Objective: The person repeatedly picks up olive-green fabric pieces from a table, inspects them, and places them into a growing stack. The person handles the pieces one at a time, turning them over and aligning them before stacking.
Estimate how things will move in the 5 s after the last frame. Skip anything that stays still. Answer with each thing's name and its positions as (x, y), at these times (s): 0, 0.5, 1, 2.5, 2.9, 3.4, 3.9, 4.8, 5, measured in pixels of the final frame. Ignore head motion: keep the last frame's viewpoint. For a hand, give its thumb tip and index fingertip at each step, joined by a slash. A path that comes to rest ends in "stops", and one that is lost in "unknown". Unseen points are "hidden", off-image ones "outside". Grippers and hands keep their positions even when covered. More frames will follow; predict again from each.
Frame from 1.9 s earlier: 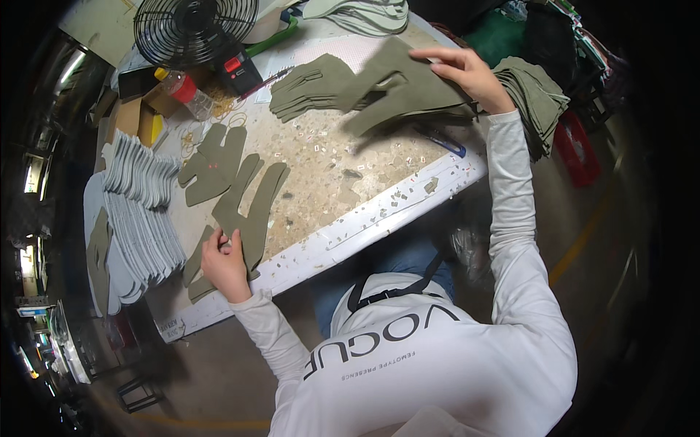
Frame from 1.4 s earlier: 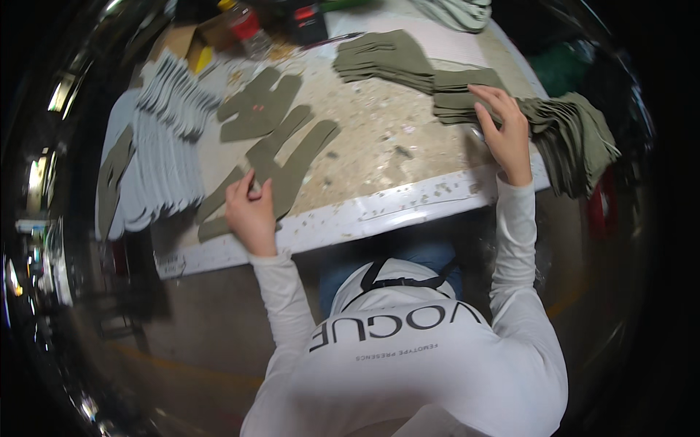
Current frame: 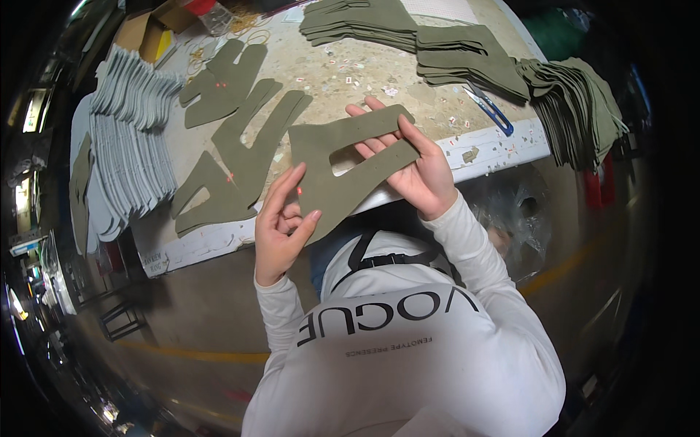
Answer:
olive-green long-pronged fabric piece with red sticker: (326, 169) (316, 170) (302, 173) (377, 137) (380, 133) (379, 141) (384, 155) (384, 161) (384, 161)
olive-green long-pronged fabric piece with red sticker: (212, 197) (212, 197) (212, 197) (205, 190) (191, 173) (317, 179) (323, 180) (328, 189) (328, 189)
left hand: (316, 214)/(298, 166) (292, 205)/(297, 164) (274, 197)/(287, 157) (239, 211)/(233, 200) (222, 190)/(214, 180) (352, 224)/(353, 210) (340, 227)/(336, 209) (199, 113)/(186, 114) (200, 111)/(188, 108)
right hand: (404, 114)/(365, 100) (417, 126)/(398, 101) (408, 181)/(398, 168) (375, 200)/(361, 179) (376, 191)/(361, 174) (397, 215)/(378, 197) (405, 211)/(397, 195) (259, 55)/(262, 42) (259, 60)/(263, 47)

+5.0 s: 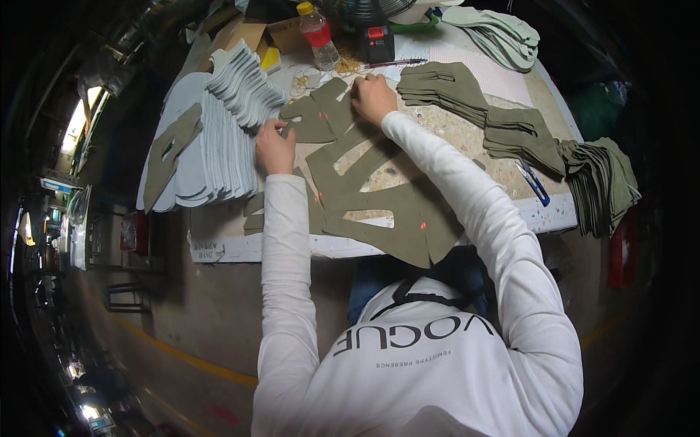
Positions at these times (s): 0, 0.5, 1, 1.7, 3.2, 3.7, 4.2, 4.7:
olive-green short-pronged fabric piece: (336, 104) (339, 103) (416, 125) (436, 196) stops
olive-green short-pronged fabric piece: (306, 120) (308, 114) (365, 255) (386, 256) stops
black waist pouch with buckle strap: hidden hidden hidden (424, 305) (393, 295) (338, 329) hidden hidden
left hand: (291, 131)/(281, 125) (281, 115)/(277, 98) (385, 278)/(384, 275) (412, 313)/(416, 296) (400, 280)/(409, 278) (339, 317)/(350, 316) (330, 343)/(328, 335) (354, 322)/(356, 306)
right hand: (353, 103)/(358, 93) (353, 89)/(353, 83) (429, 90)/(422, 87) (431, 315)/(432, 301) (423, 290)/(430, 291) (446, 278)/(450, 295) (459, 279)/(459, 294) (495, 337)/(491, 352)

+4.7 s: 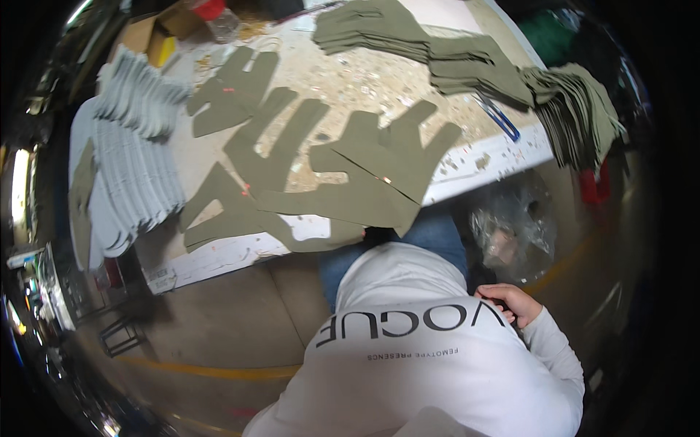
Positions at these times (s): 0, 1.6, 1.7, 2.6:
black waist pouch with buckle strap: hidden (497, 269) (491, 267) (412, 260)
left hand: (326, 303)/(325, 283) (272, 365)/(275, 316) (270, 380)/(270, 326) (431, 248)/(428, 236)
right hand: (482, 287)/(481, 304) (530, 354)/(537, 355) (532, 352)/(540, 352) (406, 281)/(420, 269)

